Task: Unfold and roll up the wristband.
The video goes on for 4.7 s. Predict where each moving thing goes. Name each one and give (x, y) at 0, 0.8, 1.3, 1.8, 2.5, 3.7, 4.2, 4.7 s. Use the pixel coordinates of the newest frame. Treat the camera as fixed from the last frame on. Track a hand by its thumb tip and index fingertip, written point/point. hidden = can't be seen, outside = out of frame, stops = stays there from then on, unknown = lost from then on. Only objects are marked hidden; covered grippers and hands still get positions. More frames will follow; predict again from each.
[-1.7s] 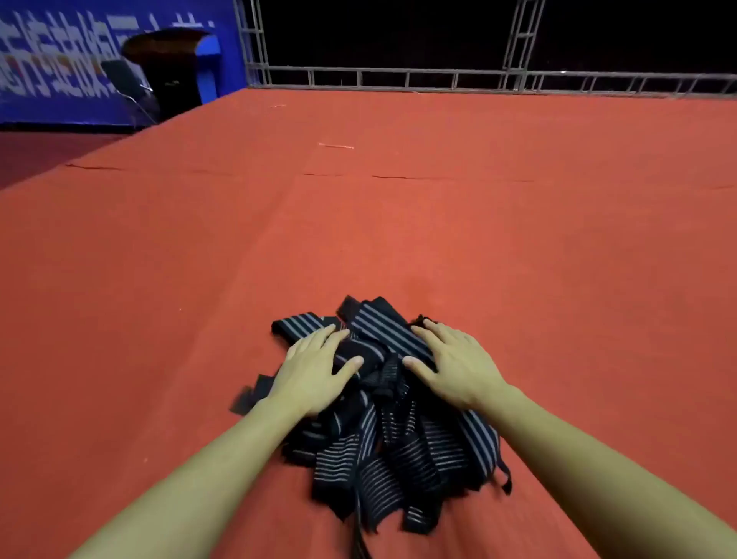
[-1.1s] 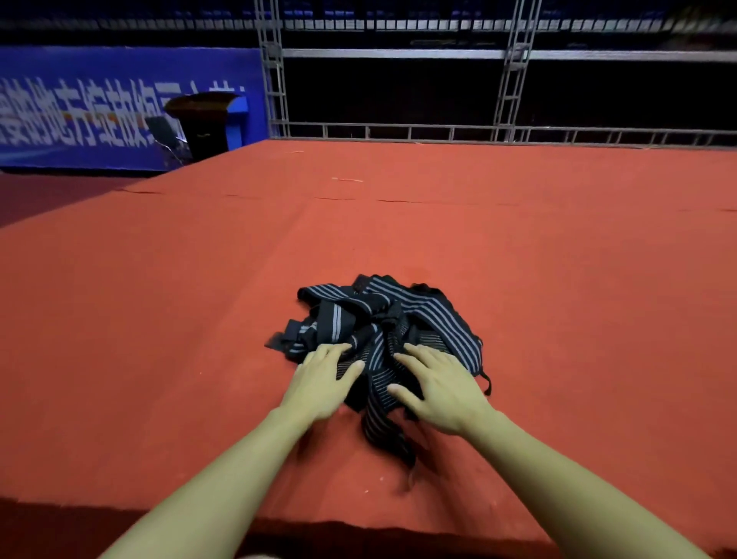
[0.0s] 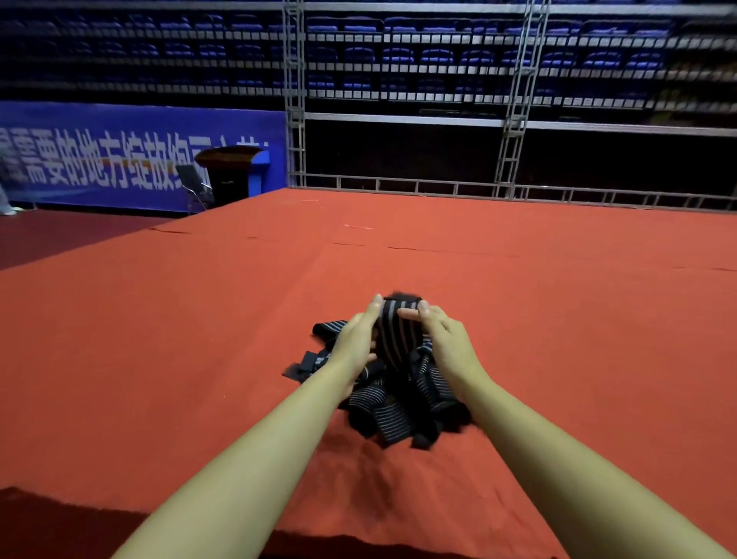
black wristband with grey stripes: (400, 334) (405, 278) (400, 324) (412, 344) (379, 383) (393, 457) (379, 451) (379, 451)
left hand: (379, 293)/(388, 315) (396, 225)/(390, 215) (395, 234)/(402, 241) (366, 251)/(367, 261) (384, 296)/(386, 287) (304, 419)/(278, 434) (336, 438)/(320, 414) (343, 446)/(316, 417)
right hand: (420, 301)/(398, 312) (436, 208)/(421, 196) (393, 264)/(406, 231) (408, 286)/(395, 304) (397, 285)/(376, 288) (470, 448)/(512, 458) (437, 456)/(459, 435) (460, 412)/(482, 397)

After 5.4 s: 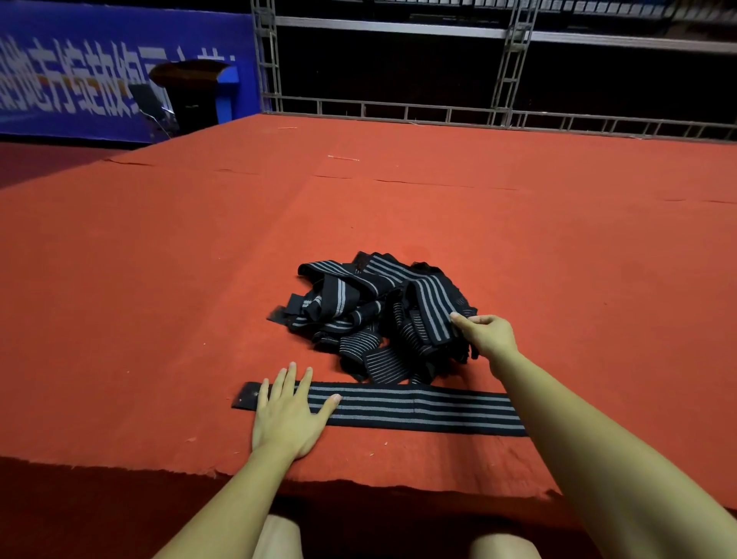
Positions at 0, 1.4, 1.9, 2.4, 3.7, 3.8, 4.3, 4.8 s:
black wristband with grey stripes and velcro patch: (428, 300) (413, 367) (389, 381) (384, 376) (381, 404) (380, 404) (386, 407) (423, 301)
left hand: (336, 392)/(307, 362) (403, 323)/(414, 333) (370, 332)/(382, 342) (317, 328)/(319, 338) (251, 369)/(254, 378) (249, 371)/(252, 380) (318, 338)/(326, 342) (340, 327)/(344, 330)
right hand: (449, 314)/(465, 327) (401, 307)/(390, 326) (384, 369)/(398, 372) (408, 376)/(411, 369) (503, 386)/(504, 368) (505, 391)/(506, 375) (447, 355)/(439, 330) (445, 266)/(448, 266)

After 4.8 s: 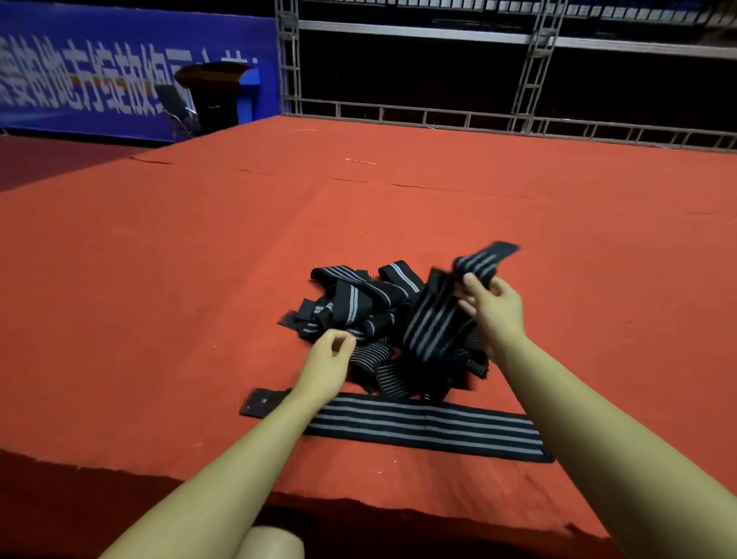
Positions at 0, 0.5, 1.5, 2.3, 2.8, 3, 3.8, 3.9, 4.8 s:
black wristband with grey stripes and velcro patch: (351, 278) (359, 278) (373, 230) (439, 291) (405, 410) (394, 418) (420, 342) (430, 263) (398, 290)
left hand: (352, 337)/(356, 340) (339, 367)/(325, 353) (331, 314)/(334, 311) (373, 335)/(377, 331) (282, 372)/(282, 386) (270, 377)/(272, 392) (341, 358)/(351, 367) (340, 374)/(347, 377) (357, 319)/(342, 307)
right hand: (463, 278)/(465, 278) (378, 293)/(399, 283) (395, 172)/(383, 186) (544, 257)/(531, 264) (477, 418)/(519, 394) (471, 429)/(509, 405) (429, 290)/(429, 314) (460, 243)/(450, 256) (394, 302)/(390, 318)

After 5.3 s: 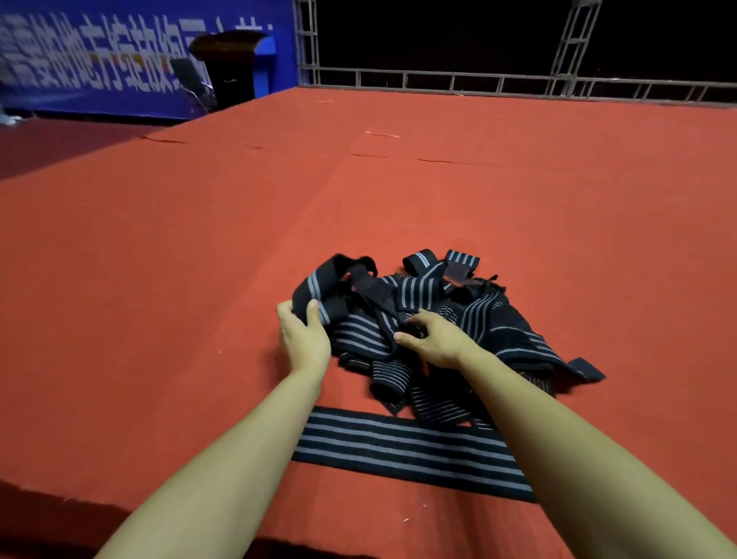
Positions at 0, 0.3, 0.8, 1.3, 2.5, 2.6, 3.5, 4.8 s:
black wristband with double white stripe: (322, 288) (305, 304) (295, 331) stops
black wristband with grey stripes and velcro patch: (366, 335) (366, 335) (364, 337) (395, 270) (476, 346) (486, 351) (476, 422) (432, 436)
left hand: (310, 305)/(302, 308) (292, 301)/(284, 312) (316, 326)/(317, 329) (310, 320)/(313, 325) (489, 403)/(455, 376) (543, 418)/(479, 359) (469, 405)/(444, 407) (292, 391)/(270, 397)
right hand: (393, 336)/(408, 324) (384, 340)/(428, 337) (380, 344)/(418, 361) (439, 232)/(422, 246) (512, 256)/(519, 293) (516, 268)/(523, 307) (512, 401)/(489, 376) (572, 444)/(618, 459)

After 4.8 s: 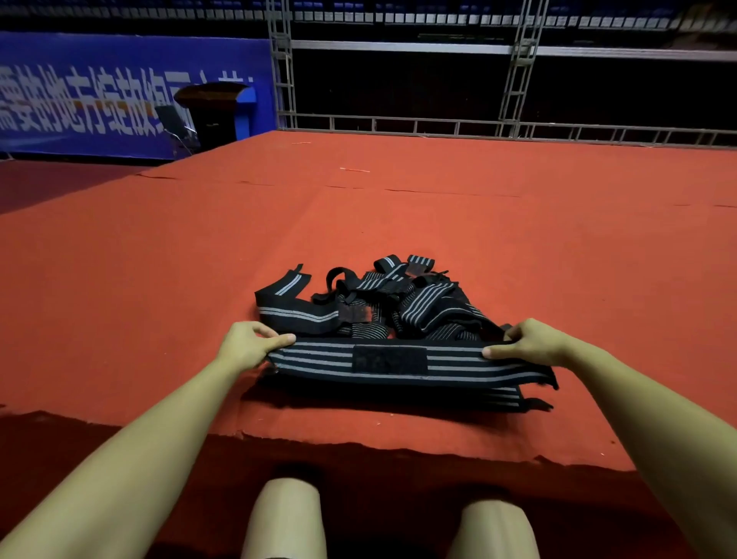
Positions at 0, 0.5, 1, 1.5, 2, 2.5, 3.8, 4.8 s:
black wristband with grey stripes and velcro patch: (394, 361) (387, 383) (385, 382) (385, 381) (385, 381) (386, 381) (375, 373) (387, 337)
left hand: (295, 337)/(278, 344) (278, 363)/(278, 363) (291, 366)/(284, 368) (274, 361)/(278, 361) (279, 356)/(270, 354) (301, 369)/(300, 359) (291, 346)/(287, 351) (391, 389)/(396, 393)
right hand: (482, 351)/(512, 360) (480, 378)/(499, 377) (459, 409)/(474, 374) (461, 402)/(477, 375) (485, 385)/(480, 377) (469, 388)/(478, 373) (441, 345)/(484, 367) (396, 399)/(390, 390)

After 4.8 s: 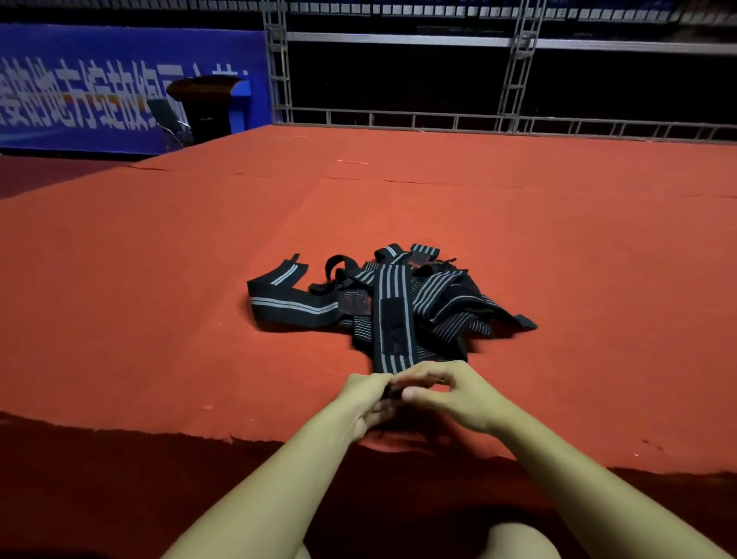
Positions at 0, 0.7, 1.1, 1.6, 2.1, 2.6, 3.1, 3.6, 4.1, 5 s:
black wristband with grey stripes and velcro patch: (394, 326) (394, 331) (395, 335) (395, 336) (396, 336) (396, 337) (395, 353) (394, 353) (394, 356) (395, 370)
left hand: (398, 384)/(403, 389) (404, 399)/(401, 366) (405, 397)/(396, 382) (399, 385)/(390, 392) (408, 407)/(402, 378) (402, 388)/(401, 371) (393, 384)/(392, 384) (391, 382)/(394, 372) (398, 389)/(394, 371) (397, 388)/(397, 382)
right hand: (405, 395)/(398, 386) (406, 373)/(404, 378) (411, 374)/(410, 383) (415, 386)/(406, 386) (414, 381)/(408, 381) (409, 394)/(406, 378) (411, 389)/(409, 386) (410, 391)/(410, 379) (405, 397)/(408, 371) (409, 390)/(409, 390)

